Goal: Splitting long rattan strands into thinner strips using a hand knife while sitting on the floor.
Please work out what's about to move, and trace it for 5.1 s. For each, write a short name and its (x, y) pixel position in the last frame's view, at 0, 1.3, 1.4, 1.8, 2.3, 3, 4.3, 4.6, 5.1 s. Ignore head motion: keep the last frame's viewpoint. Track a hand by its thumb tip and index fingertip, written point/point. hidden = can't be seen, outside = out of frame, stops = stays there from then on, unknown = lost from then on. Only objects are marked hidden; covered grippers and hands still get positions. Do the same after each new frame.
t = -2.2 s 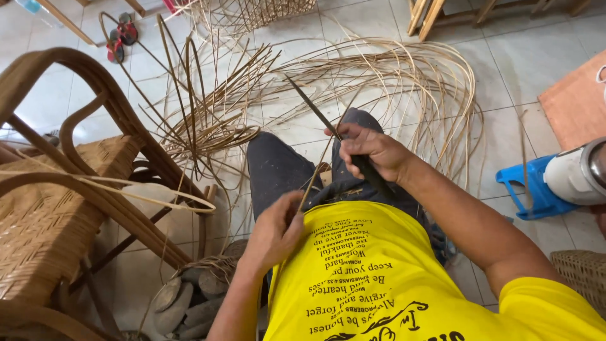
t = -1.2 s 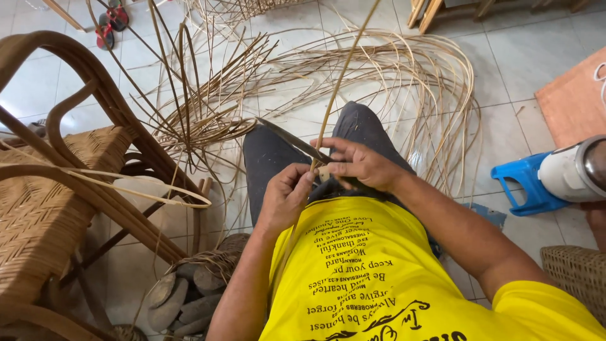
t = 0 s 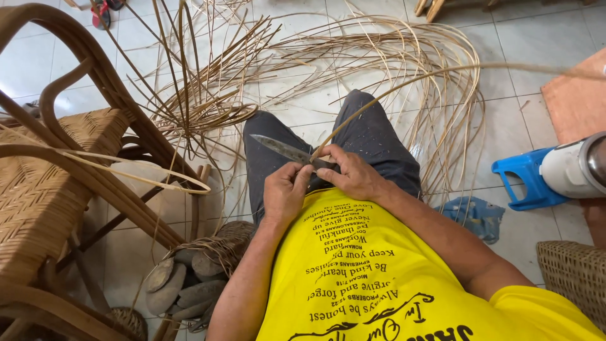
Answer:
long knife with dark handle: (308, 159) (429, 78) (407, 107) (319, 145) (373, 70) (343, 142) (357, 87) (343, 106) (361, 77)
long rattan strand: (325, 142) (324, 139) (313, 137) (325, 131) (322, 138) (321, 138) (327, 131) stops
left hand: (307, 169)/(310, 177) (297, 188)/(311, 180) (295, 179)/(307, 173) (306, 175)/(315, 171) (301, 183)/(312, 177) (298, 188)/(308, 177) (312, 157)/(319, 173) (288, 94)/(292, 106) (315, 180)/(323, 195)
right hand: (319, 172)/(317, 156) (409, 63)/(418, 72) (385, 91)/(385, 98) (307, 165)/(310, 154) (373, 78)/(375, 77) (327, 143)/(329, 153) (332, 103)/(331, 102) (321, 127)/(317, 125) (338, 94)/(333, 86)

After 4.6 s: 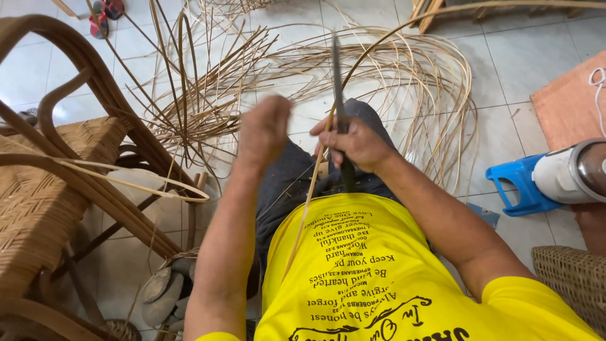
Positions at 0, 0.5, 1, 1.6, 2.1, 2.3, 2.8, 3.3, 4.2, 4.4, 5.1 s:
long knife with dark handle: (341, 114) (358, 85) (344, 149) (339, 148) (348, 163) (364, 140) (339, 143) (379, 89) (370, 118) (325, 169) (328, 181)
long rattan strand: (324, 142) (325, 141) (331, 147) (333, 143) (333, 144) (335, 135) (334, 107) (337, 108) (330, 127) (326, 132) (326, 140)
left hand: (286, 102)/(290, 113) (312, 186)/(320, 201) (319, 183)/(315, 208) (321, 164)/(327, 177) (318, 171)/(325, 186) (318, 169)/(324, 184) (321, 129)/(328, 145) (312, 148)/(319, 166) (310, 168)/(316, 182) (312, 170)/(314, 186) (308, 177)/(314, 190)
right hand: (319, 134)/(315, 132) (336, 102)/(331, 94) (344, 149)/(326, 139) (343, 151)/(327, 142) (347, 166)/(327, 143) (357, 132)/(340, 114) (346, 147)/(322, 116) (380, 90)/(358, 51) (361, 110)/(341, 79) (337, 163)/(310, 139) (328, 180)/(302, 159)

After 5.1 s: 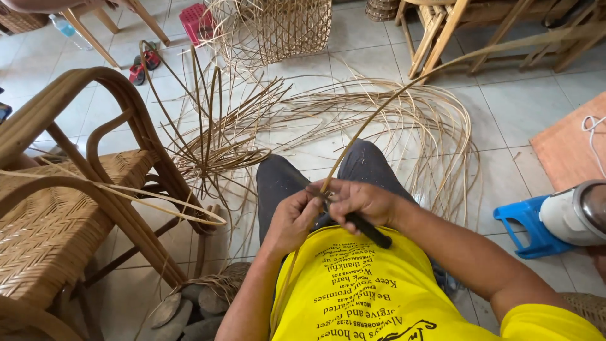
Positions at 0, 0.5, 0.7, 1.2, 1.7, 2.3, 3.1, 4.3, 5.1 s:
long knife with dark handle: (336, 206) (348, 167) (390, 133) (368, 157) (390, 138) (359, 178) (342, 198) (359, 185) (343, 178)
long rattan strand: (334, 169) (339, 157) (342, 154) (338, 162) (332, 176) (331, 177) (333, 184) (331, 191) (337, 165)
left hand: (318, 201)/(323, 214) (327, 187)/(328, 201) (322, 193)/(326, 206) (321, 198)/(325, 210) (311, 215)/(315, 229) (311, 213)/(316, 224) (310, 227)/(317, 237) (310, 229)/(316, 240) (334, 182)/(326, 161)
right hand: (336, 205)/(312, 185) (354, 172)/(330, 153) (383, 122)/(365, 101) (364, 153)/(346, 131) (383, 127)/(369, 105) (357, 175)/(338, 155) (347, 199)/(331, 190) (357, 181)/(338, 166) (345, 181)/(332, 168)

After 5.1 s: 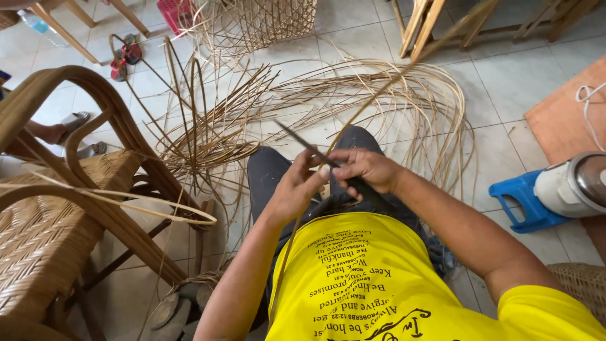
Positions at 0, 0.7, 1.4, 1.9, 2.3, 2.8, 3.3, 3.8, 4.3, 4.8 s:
long knife with dark handle: (335, 167) (329, 172) (320, 173) (369, 118) (319, 184) (356, 166) (386, 131) (373, 148) (382, 135) (379, 141)
long rattan strand: (329, 153) (331, 159) (332, 157) (328, 154) (323, 158) (329, 159) (335, 155) (336, 155) (335, 161) (337, 164)
left hand: (325, 172)/(316, 150) (323, 181)/(326, 174) (319, 178)/(323, 183) (309, 185)/(310, 189) (311, 179)/(316, 182) (315, 186)/(318, 188) (310, 194)/(315, 197) (314, 191)/(317, 193) (313, 198)/(316, 200) (316, 201)/(319, 204)
right hand: (337, 170)/(324, 157) (334, 183)/(318, 154) (331, 187)/(319, 157) (366, 124)/(362, 118) (325, 190)/(309, 171) (350, 155)/(337, 139) (379, 119)/(362, 98) (366, 134)/(347, 116) (374, 125)/(356, 107) (372, 127)/(356, 108)

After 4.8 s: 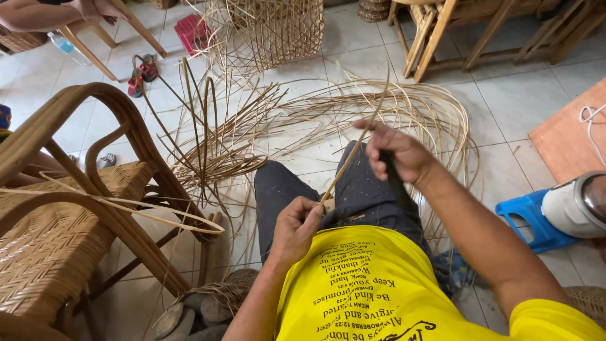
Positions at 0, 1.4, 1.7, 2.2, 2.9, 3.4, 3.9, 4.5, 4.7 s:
long knife with dark handle: (381, 150) (361, 174) (358, 179) (398, 113) (337, 187) (370, 172) (390, 150) (385, 160) (356, 187)
left hand: (320, 209)/(323, 212) (319, 209)/(322, 211) (320, 203)/(323, 205) (314, 224)/(313, 230) (337, 185)/(339, 198) (326, 202)/(328, 213) (324, 210)/(326, 219) stops
right hand: (374, 136)/(358, 118) (354, 168)/(339, 155) (351, 171)/(334, 156) (399, 115)/(381, 103) (345, 190)/(327, 178) (357, 162)/(361, 181) (384, 140)/(367, 119) (379, 149)/(360, 128) (355, 186)/(339, 167)

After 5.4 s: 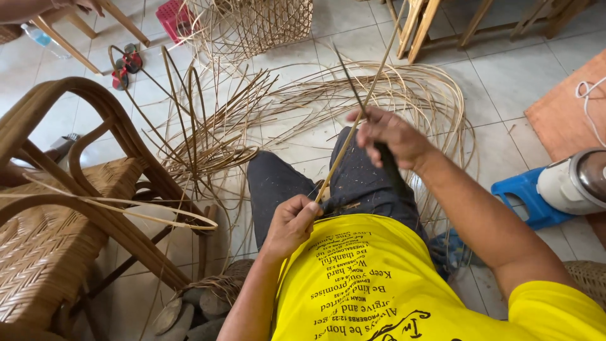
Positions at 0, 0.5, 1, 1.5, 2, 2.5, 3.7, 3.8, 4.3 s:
long knife with dark handle: (368, 121) (374, 96) (373, 100) (350, 117) (329, 178) (373, 156) (348, 172) (364, 142) (376, 163)
long rattan strand: (335, 166) (328, 156) (334, 161) (330, 162) (331, 152) (338, 160) (347, 161) stops
left hand: (313, 205)/(319, 213) (307, 210)/(304, 183) (312, 192)/(311, 190) (311, 172)/(303, 154) (320, 171)/(321, 184) (318, 192)/(321, 200) (332, 179)/(335, 185) (331, 187)/(334, 191) (328, 191)/(331, 192)
right hand: (363, 125)/(350, 114) (353, 115)/(355, 112) (355, 120)/(355, 113) (340, 139)/(340, 131) (331, 181)/(315, 171) (364, 144)/(342, 126) (357, 173)/(336, 156) (370, 145)/(348, 128) (365, 152)/(341, 135)

